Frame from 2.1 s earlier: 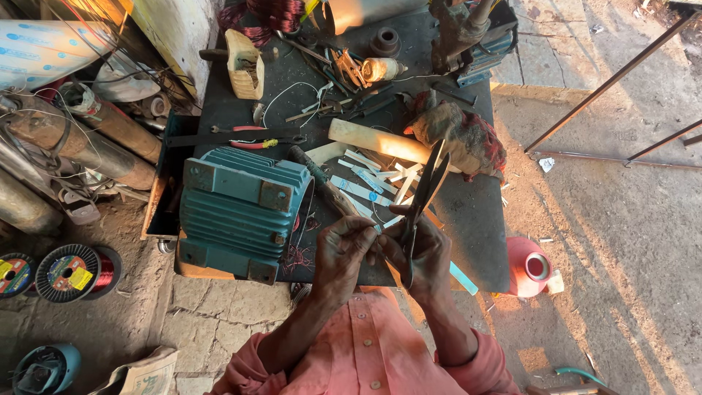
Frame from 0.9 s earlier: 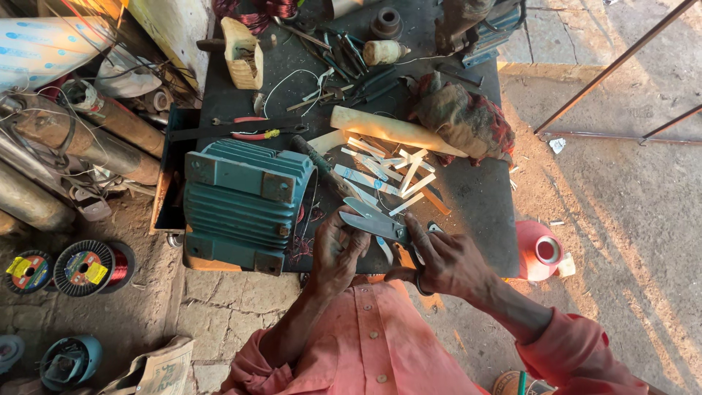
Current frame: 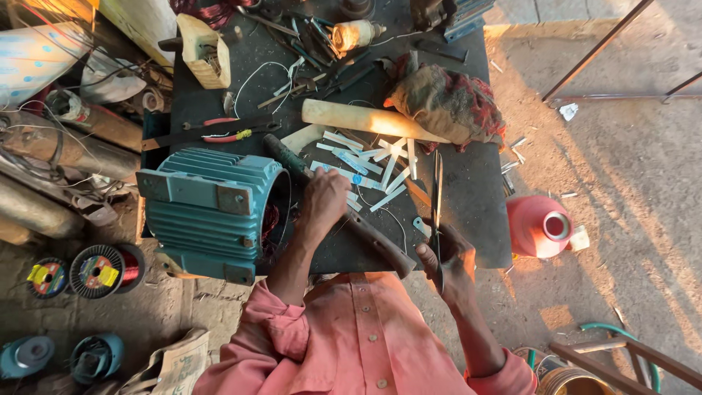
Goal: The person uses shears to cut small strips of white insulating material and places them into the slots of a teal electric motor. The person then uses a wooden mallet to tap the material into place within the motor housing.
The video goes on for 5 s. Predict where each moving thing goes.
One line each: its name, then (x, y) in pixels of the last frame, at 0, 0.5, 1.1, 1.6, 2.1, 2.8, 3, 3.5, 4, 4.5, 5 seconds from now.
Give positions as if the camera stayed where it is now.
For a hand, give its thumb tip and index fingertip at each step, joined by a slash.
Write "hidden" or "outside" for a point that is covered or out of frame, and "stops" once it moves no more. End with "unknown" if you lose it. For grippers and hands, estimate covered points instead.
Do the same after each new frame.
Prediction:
large metal shears: (437, 219) (431, 214) (423, 206) (423, 207) (383, 190) (379, 194) (379, 200) (383, 223) (368, 231) (373, 233) (417, 207)
white insulating strip: hidden hidden hidden (350, 196) (359, 214) (354, 225) (357, 223) (358, 230) (362, 247) (365, 249) (378, 195)
left hand: (341, 187)/(342, 191) (363, 213)/(352, 191) (353, 212)/(339, 206) (343, 197)/(338, 195) (358, 219)/(356, 213) (354, 224)/(354, 226) (354, 221)/(355, 221) (346, 222)/(348, 220) (346, 230)/(344, 226) (350, 230)/(348, 229) (357, 180)/(354, 176)
right hand: (415, 245)/(425, 222) (410, 241)/(419, 216) (406, 239)/(412, 210) (403, 238)/(412, 206) (363, 223)/(365, 190) (349, 238)/(362, 193) (352, 233)/(368, 194) (355, 249)/(376, 191) (365, 270)/(378, 206) (389, 247)/(388, 206) (391, 242)/(414, 192)

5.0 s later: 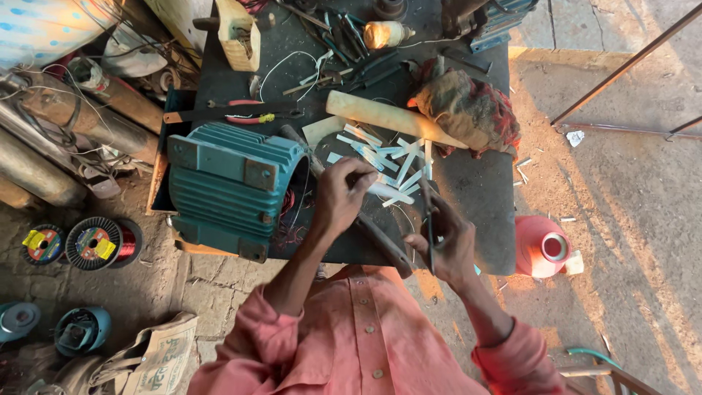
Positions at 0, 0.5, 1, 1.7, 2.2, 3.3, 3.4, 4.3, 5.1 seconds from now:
large metal shears: (428, 208) (444, 215) (437, 206) (437, 203) (411, 176) (380, 184) (381, 184) (383, 199) (377, 216)
white insulating strip: hidden hidden hidden hidden (381, 194) (380, 239) (377, 234) hidden (364, 234)
left hand: (372, 176)/(369, 173) (371, 174)/(367, 172) (368, 183)/(362, 185) (384, 170)/(382, 164) (377, 194)/(380, 192) (367, 224)/(370, 215) (366, 222)/(365, 216) (355, 204)/(357, 200) (349, 212)/(348, 205)
right hand: (400, 239)/(425, 194) (415, 243)/(440, 209) (411, 236)/(430, 202) (410, 232)/(429, 197) (384, 201)/(402, 159) (362, 225)/(364, 184) (362, 224)/(367, 179) (363, 217)/(375, 171) (367, 263)/(391, 195)

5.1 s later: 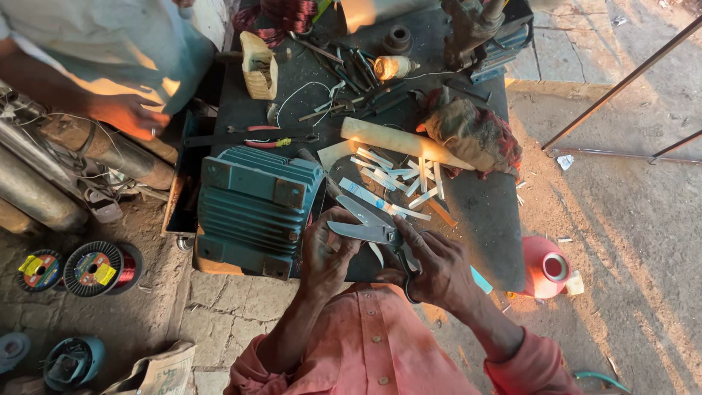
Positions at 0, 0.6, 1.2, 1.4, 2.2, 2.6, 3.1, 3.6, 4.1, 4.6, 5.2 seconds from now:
large metal shears: (389, 234) (392, 233) (399, 214) (398, 207) (390, 222) stops
white insulating strip: (375, 251) (378, 252) (373, 245) (374, 245) (378, 243) (373, 241) (369, 246) (353, 247) (320, 228) (289, 214) hidden
left hand: (360, 230)/(359, 224) (365, 233)/(363, 233) (354, 226)/(356, 222) (356, 227)/(356, 223) (365, 237)/(364, 235) (368, 242)/(369, 233) (368, 247)/(370, 244) (366, 252)/(365, 254) (328, 252)/(313, 237) (307, 240)/(278, 217) (292, 240)/(260, 212)
right hand: (379, 280)/(402, 214) (393, 262)/(403, 214) (408, 242)/(413, 212) (407, 234)/(403, 210) (371, 250)/(371, 233) (376, 254)/(377, 234) (379, 260)/(379, 240) (374, 260)/(371, 251) (339, 238)/(317, 219) (291, 223)/(281, 206) (274, 224)/(260, 213)

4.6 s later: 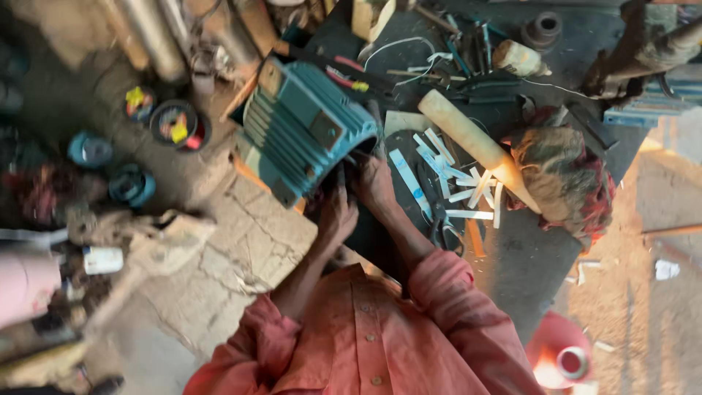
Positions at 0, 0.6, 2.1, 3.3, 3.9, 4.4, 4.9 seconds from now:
left hand: (355, 193)/(340, 158) (341, 185)/(327, 145) (344, 180)/(327, 144) (342, 233)/(335, 200) (341, 184)/(336, 183) (336, 185)/(335, 178) (336, 185)/(334, 159)
right hand: (349, 169)/(348, 149) (334, 162)/(328, 145) (343, 161)/(332, 143) (338, 148)/(339, 140) (332, 147)/(337, 134) stops

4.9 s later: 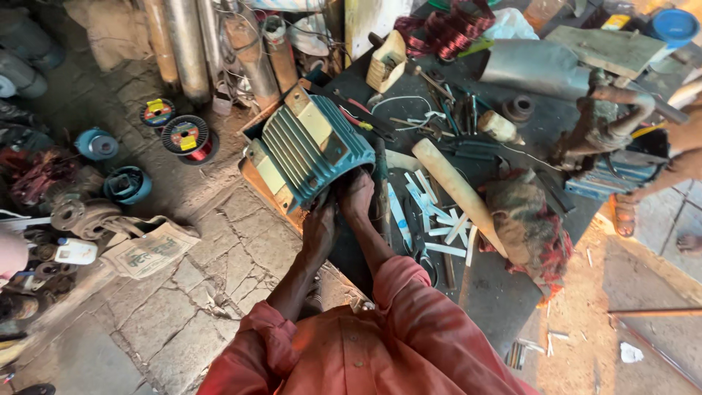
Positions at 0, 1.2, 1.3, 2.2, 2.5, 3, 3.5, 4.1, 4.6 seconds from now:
left hand: (334, 210)/(336, 186) (343, 170)/(347, 166) (362, 193)/(365, 186) (381, 209)/(378, 208) (380, 211)/(377, 209) (379, 207)/(378, 207) (384, 210)/(381, 204) (360, 192)/(372, 196) (352, 214)/(365, 217)
right hand: (337, 174)/(344, 165) (443, 263)/(433, 259) (449, 282)/(439, 279) (443, 357)/(440, 357) (441, 380)/(439, 382) (441, 310)/(442, 314) (401, 304)/(420, 302) (306, 207)/(331, 202) (326, 214)/(351, 215)

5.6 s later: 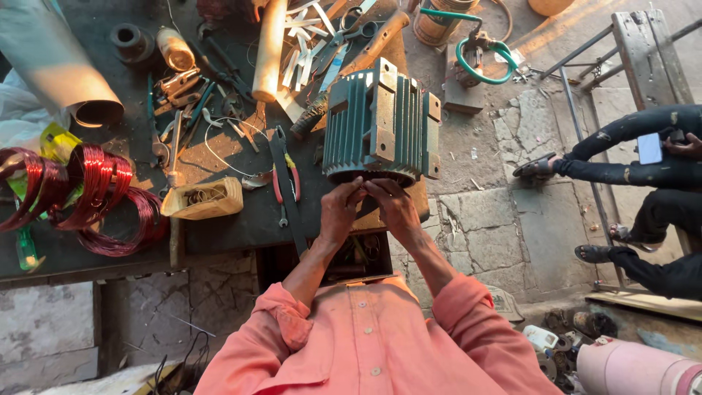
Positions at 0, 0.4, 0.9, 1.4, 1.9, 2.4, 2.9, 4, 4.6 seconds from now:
left hand: (360, 189)/(361, 175) (351, 197)/(363, 175) (348, 185)/(357, 171) (362, 186)/(366, 172) (375, 191)/(372, 183) (372, 186)/(376, 179) (369, 188)/(369, 184) (359, 207)/(368, 183) (352, 205)/(364, 179)
right hand: (376, 195)/(364, 180) (365, 192)/(359, 179) (363, 188)/(361, 179) (371, 188)/(365, 180) (390, 195)/(400, 192) (381, 173)/(385, 170) (382, 179)/(382, 181) (389, 208)/(375, 184) (382, 198)/(418, 186)

